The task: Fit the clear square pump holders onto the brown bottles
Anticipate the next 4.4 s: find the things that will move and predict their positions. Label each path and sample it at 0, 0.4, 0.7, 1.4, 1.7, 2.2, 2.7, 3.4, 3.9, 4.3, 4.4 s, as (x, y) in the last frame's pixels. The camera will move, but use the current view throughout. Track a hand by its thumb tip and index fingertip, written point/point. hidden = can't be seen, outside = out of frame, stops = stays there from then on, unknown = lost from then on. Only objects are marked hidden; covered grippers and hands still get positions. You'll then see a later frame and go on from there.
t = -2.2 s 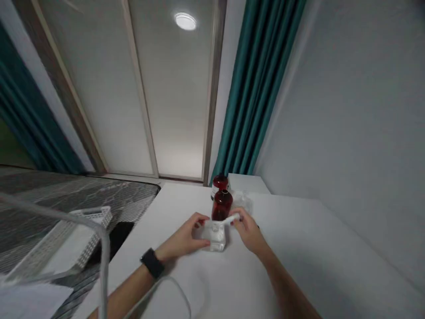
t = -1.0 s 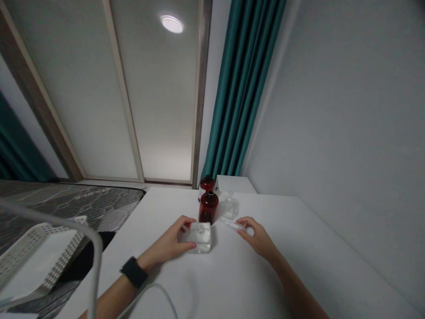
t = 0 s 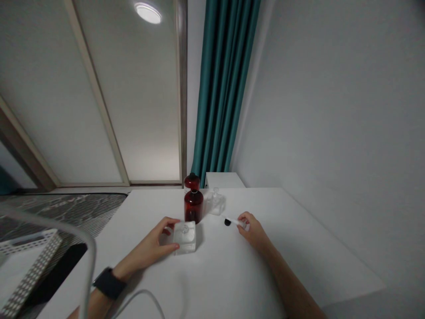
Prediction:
left hand: (178, 243)/(181, 224) (178, 243)/(181, 224) (177, 243)/(180, 225) (177, 243)/(181, 224) (177, 243)/(181, 224) (178, 243)/(181, 224) (178, 246)/(180, 225) (180, 247)/(181, 225) (175, 232)/(180, 222) (180, 209)/(181, 192) (186, 200)/(189, 181)
right hand: (240, 227)/(239, 222) (241, 227)/(239, 222) (242, 228)/(238, 220) (241, 228)/(236, 218) (241, 228)/(236, 217) (240, 227)/(236, 215) (218, 225)/(213, 217) (188, 252)/(189, 218) (188, 253)/(186, 225) stops

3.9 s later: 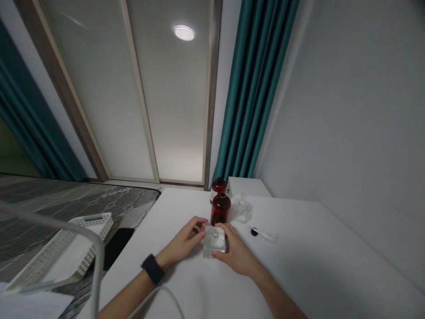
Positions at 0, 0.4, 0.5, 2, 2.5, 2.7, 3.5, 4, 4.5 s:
clear square glass bottle: (214, 241) (215, 243) (216, 244) (226, 234) stops
brown glass bottle: (220, 210) (220, 210) (220, 210) (202, 222) (204, 233) (204, 235) (203, 227) stops
left hand: (205, 232)/(208, 223) (209, 210)/(211, 195) (215, 203)/(218, 184) (210, 226)/(205, 203) (212, 241)/(209, 212) (213, 241)/(207, 214) (210, 236)/(204, 211) (208, 236)/(204, 210) (207, 233)/(204, 213)
right hand: (215, 255)/(213, 226) (216, 257)/(215, 228) (216, 257)/(215, 228) (227, 245)/(226, 220) (227, 243)/(228, 219) (225, 246)/(228, 221) (221, 244)/(229, 221) (222, 245)/(230, 220) (223, 243)/(232, 216)

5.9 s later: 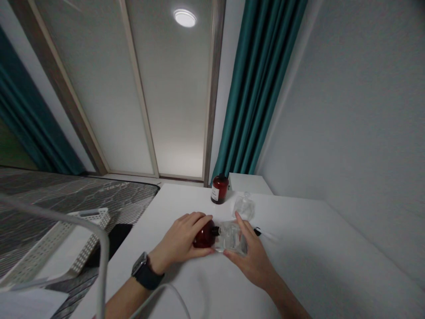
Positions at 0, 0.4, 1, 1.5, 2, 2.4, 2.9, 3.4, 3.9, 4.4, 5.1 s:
clear square glass bottle: (230, 237) (231, 239) (232, 238) (231, 237) (229, 236) (230, 236) (232, 238) (235, 239) (236, 240) (239, 242) (239, 236)
left hand: (212, 250)/(214, 218) (212, 248)/(212, 217) (214, 246)/(209, 211) (213, 236)/(205, 212) (214, 234)/(204, 208) (211, 242)/(207, 208) (211, 251)/(214, 213) (213, 253)/(215, 215) (212, 251)/(216, 216) (215, 252)/(216, 219) (217, 248)/(214, 216)

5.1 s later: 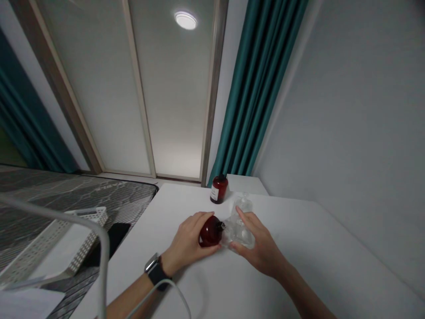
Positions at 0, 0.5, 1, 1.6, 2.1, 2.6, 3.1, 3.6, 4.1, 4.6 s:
clear square glass bottle: (239, 233) (237, 230) (235, 227) (234, 225) stops
left hand: (218, 244)/(215, 214) (217, 240)/(213, 213) (216, 239)/(211, 212) (216, 238)/(210, 211) stops
right hand: (234, 241)/(234, 207) (231, 237)/(231, 203) (229, 235)/(228, 200) (228, 233)/(226, 198) (227, 232)/(224, 198) stops

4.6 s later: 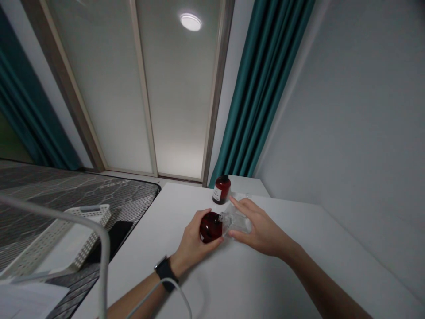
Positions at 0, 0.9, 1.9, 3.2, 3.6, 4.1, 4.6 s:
left hand: (218, 236)/(212, 212) (220, 238)/(213, 213) (220, 238)/(212, 213) (222, 240)/(213, 214) (223, 241)/(213, 215) (222, 242)/(213, 216) (222, 245)/(213, 216)

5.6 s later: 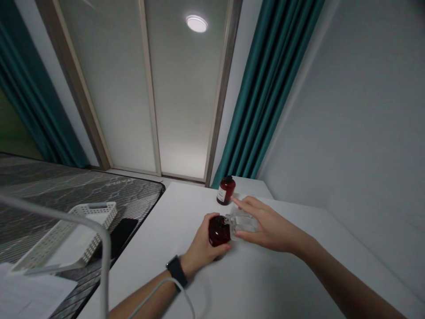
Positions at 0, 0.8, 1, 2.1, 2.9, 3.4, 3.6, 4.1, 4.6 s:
left hand: (230, 245)/(220, 216) (227, 241)/(219, 213) (227, 243)/(223, 215) (222, 242)/(227, 215) (225, 244)/(227, 215) (224, 241)/(226, 215) stops
right hand: (236, 234)/(227, 198) (236, 234)/(228, 198) (237, 233)/(228, 198) (235, 234)/(227, 199) (236, 234)/(226, 199) (237, 233)/(230, 203) (237, 233)/(232, 207) stops

